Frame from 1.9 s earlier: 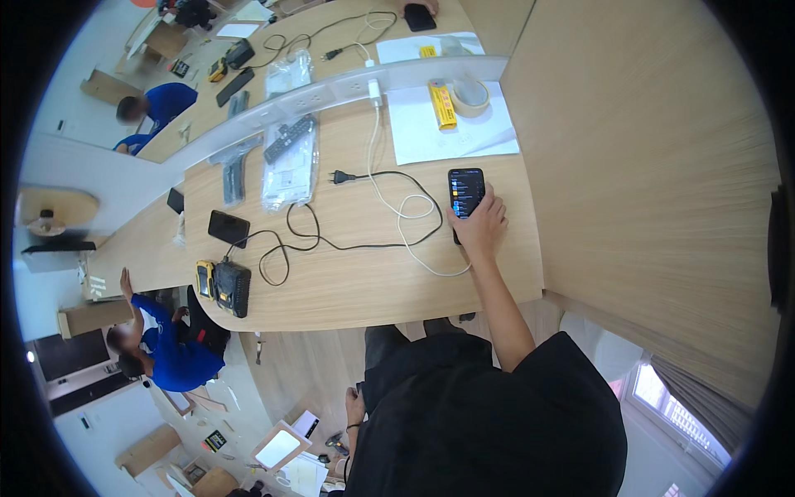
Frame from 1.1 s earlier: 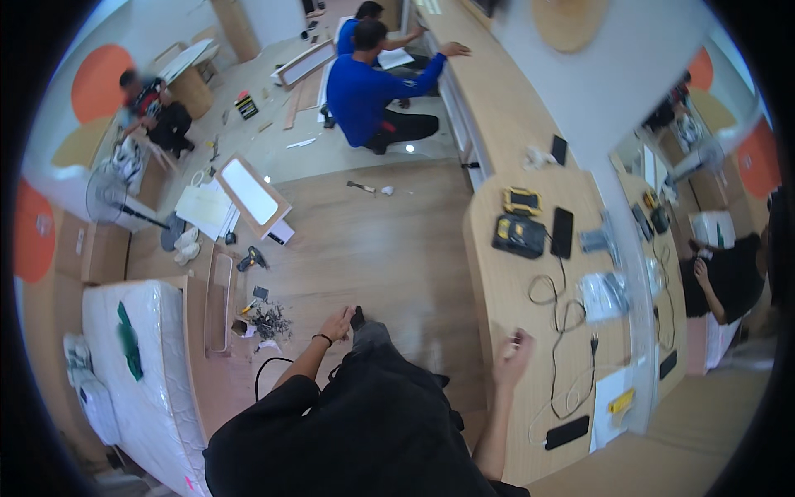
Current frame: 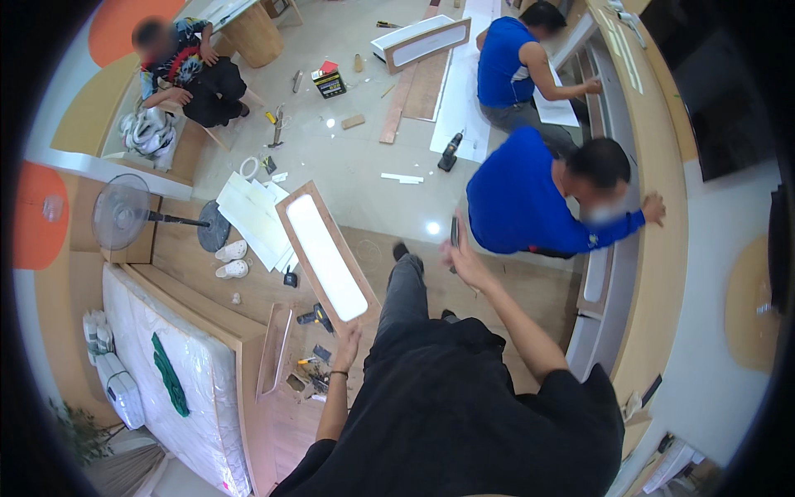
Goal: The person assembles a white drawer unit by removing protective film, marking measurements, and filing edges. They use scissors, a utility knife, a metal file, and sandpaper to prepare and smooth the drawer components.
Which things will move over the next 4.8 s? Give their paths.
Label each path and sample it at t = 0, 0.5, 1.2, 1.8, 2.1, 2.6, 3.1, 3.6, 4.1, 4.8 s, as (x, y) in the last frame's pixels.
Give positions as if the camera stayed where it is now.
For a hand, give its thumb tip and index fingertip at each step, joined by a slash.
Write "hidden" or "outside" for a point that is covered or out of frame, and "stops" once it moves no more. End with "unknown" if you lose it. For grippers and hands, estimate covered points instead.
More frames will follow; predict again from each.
dark sandpaper block: (455, 232) (432, 150) (378, 18) (361, 12) (347, 27) (399, 12) (422, 20) (424, 21) (453, 24) (460, 32)
left hand: (357, 329)/(356, 321) (266, 183)/(268, 178) (278, 24)/(280, 26) outside outside outside (444, 26)/(451, 27) (454, 27)/(461, 28) (442, 18)/(447, 20) (438, 26)/(445, 27)
right hand: (446, 246)/(460, 211) (421, 156)/(434, 143) (371, 20)/(382, 18) (354, 9)/(368, 14) (343, 24)/(352, 30) (400, 9)/(401, 15) (421, 20)/(428, 23) (422, 20)/(429, 23) (450, 24)/(456, 24) (456, 32)/(465, 31)

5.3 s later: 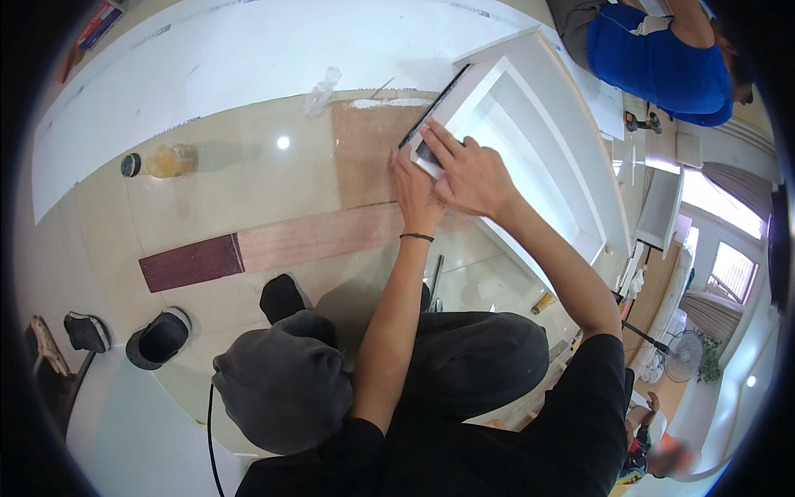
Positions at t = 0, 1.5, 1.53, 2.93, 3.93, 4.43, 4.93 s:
white drawer with wood-edged front: (522, 168) (525, 177) (523, 178) (527, 174) (519, 185) (523, 191) (529, 185)
dark sandpaper block: (429, 152) (431, 169) (433, 171) (431, 172) (487, 313) (482, 322) (482, 322)
left hand: (449, 170)/(407, 144) (448, 142)/(438, 99) (448, 142)/(440, 98) (453, 141)/(447, 93) (381, 158)/(394, 126) (434, 88)/(420, 57) (543, 121)/(553, 97)
right hand: (447, 173)/(431, 134) (416, 173)/(435, 175) (417, 173)/(436, 175) (414, 170)/(434, 174) (469, 300)/(483, 305) (522, 250)/(522, 266) (522, 260)/(531, 267)

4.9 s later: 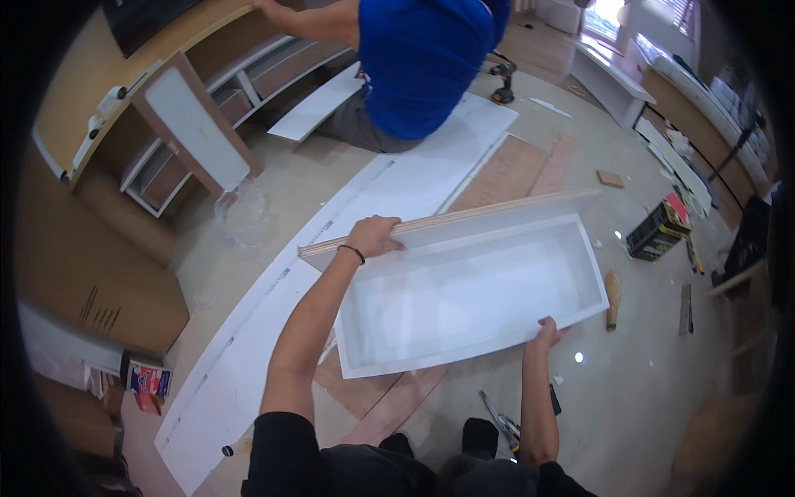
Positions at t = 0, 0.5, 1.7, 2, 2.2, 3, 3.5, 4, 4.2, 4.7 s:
white drawer with wood-edged front: (462, 286) (476, 282) (466, 276) (468, 269) (468, 267) (464, 276) stops
dark sandpaper block: (554, 400) (554, 400) (554, 400) (554, 400) (554, 400) (554, 400) (554, 400) (554, 400) (545, 389) (616, 353)
metal file with black and yellow handle: (499, 422) (499, 422) (499, 422) (499, 422) (499, 422) (501, 414) (537, 396) (538, 406) stops
black and yellow utility knife: (511, 425) (511, 425) (511, 425) (511, 425) (511, 425) (514, 423) (546, 411) (554, 423) (558, 425) (558, 428)
left hand: (403, 251)/(394, 225) (389, 277)/(376, 261) (405, 272)/(388, 256) (403, 243)/(387, 261) (398, 236)/(387, 256) (379, 266)/(383, 261) (320, 281)/(327, 278) (321, 339)/(308, 325) (316, 340)/(304, 327) (321, 337)/(310, 331)
right hand: (543, 319)/(564, 308) (561, 266)/(570, 248) (541, 245)/(545, 235) (530, 264)/(542, 255) (523, 287)/(533, 276) (513, 438)/(523, 416) (542, 423)/(553, 404) (533, 425)/(545, 410) (538, 394)/(551, 377) (523, 409)/(532, 395)

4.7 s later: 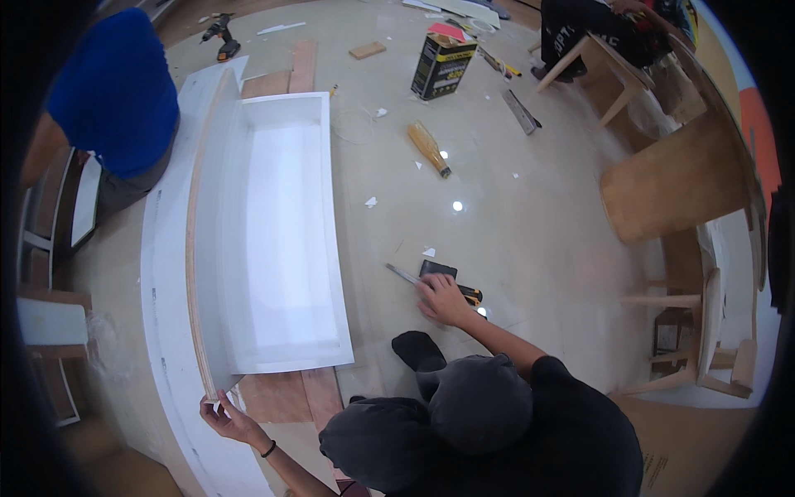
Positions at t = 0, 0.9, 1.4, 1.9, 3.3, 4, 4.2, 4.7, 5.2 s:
yellow-handled scissors: hidden hidden hidden (462, 24) (540, 165) (438, 144) (312, 222) (274, 296) (292, 360)
metal file with black and yellow handle: (429, 287) (462, 198) stops
black and yellow utility knife: (470, 292) (489, 201) stops
left hand: (217, 394)/(208, 397) (342, 208)/(337, 189) (468, 104)/(464, 94) (457, 85)/(444, 74) (484, 98)/(477, 96) (431, 160)/(400, 151) (294, 243)/(301, 226) (259, 317)/(258, 292) (276, 377)/(274, 356)
right hand: (423, 299)/(419, 283) (498, 177)/(503, 161) (529, 158)/(536, 152) (536, 159)/(541, 157) (533, 174)/(539, 166) (462, 154)/(442, 143) (349, 240)/(321, 240) (279, 328)/(267, 318) (311, 381)/(287, 370)

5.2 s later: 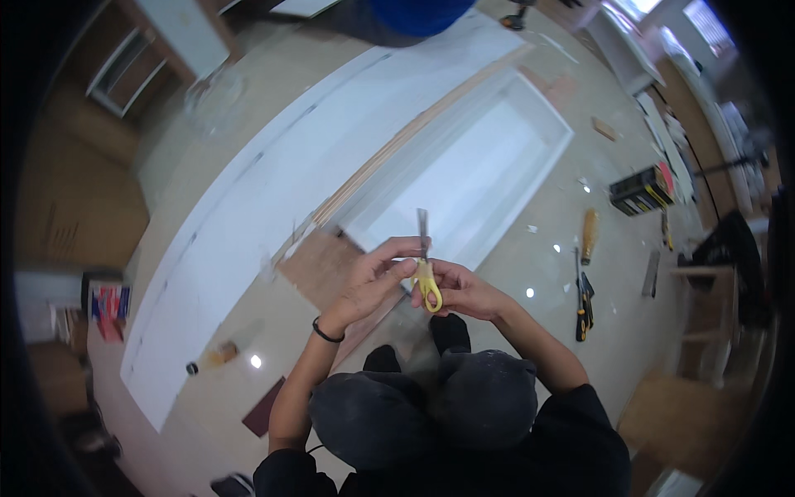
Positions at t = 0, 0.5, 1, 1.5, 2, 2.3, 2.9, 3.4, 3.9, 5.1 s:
yellow-handled scissors: (425, 267) (351, 241) (346, 239) (342, 244) (341, 240) (344, 240) (345, 239) (348, 235) (351, 230) (345, 226)
left hand: (403, 265)/(414, 250) (326, 232)/(314, 215) (335, 230)/(325, 211) (331, 233)/(321, 214) (323, 231)/(312, 214) (329, 230)/(317, 213) (336, 226)/(326, 210) stops
right hand: (425, 295)/(404, 269) (369, 258)/(364, 225) (367, 258)/(364, 225) (363, 261)/(361, 228) (366, 262)/(367, 240) (368, 257)/(369, 237) (372, 255)/(372, 231) (372, 247)/(372, 225) (373, 243)/(380, 233) (370, 232)/(374, 225)

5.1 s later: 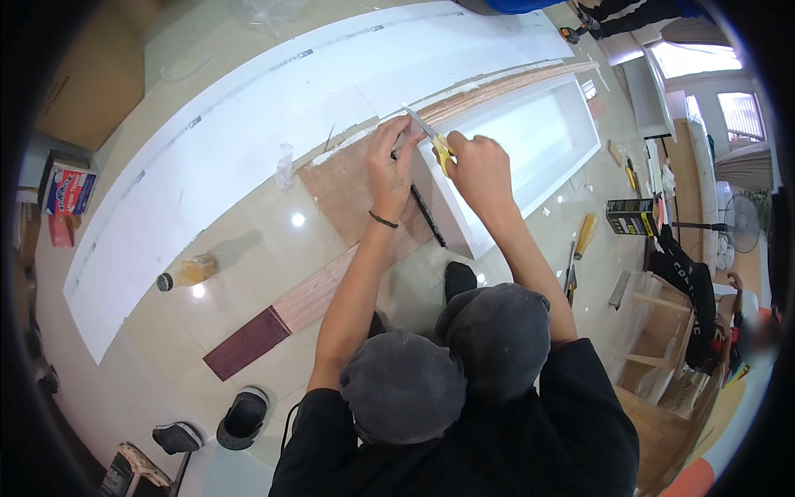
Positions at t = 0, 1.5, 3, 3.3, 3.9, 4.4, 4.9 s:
white drawer with wood-edged front: (522, 143) (501, 149) (482, 163) (477, 151) (463, 132) stops
yellow-handled scissors: (435, 140) (410, 263) hidden hidden (412, 269) stops
metal file with black and yellow handle: (569, 271) (569, 271) (569, 271) (569, 271) (569, 271) (566, 286) (556, 285)
left hand: (415, 135)/(408, 122) (384, 150)/(371, 134) (465, 262)/(461, 244) (463, 255)/(457, 244) (468, 244)/(457, 232) (455, 258)/(459, 231) (466, 247)/(453, 220)
right hand: (447, 157)/(455, 152) (396, 281)/(401, 262) (394, 280)/(387, 268) (392, 287)/(384, 280) (571, 307)/(574, 303) (550, 310)/(560, 306) (574, 261)/(568, 257)

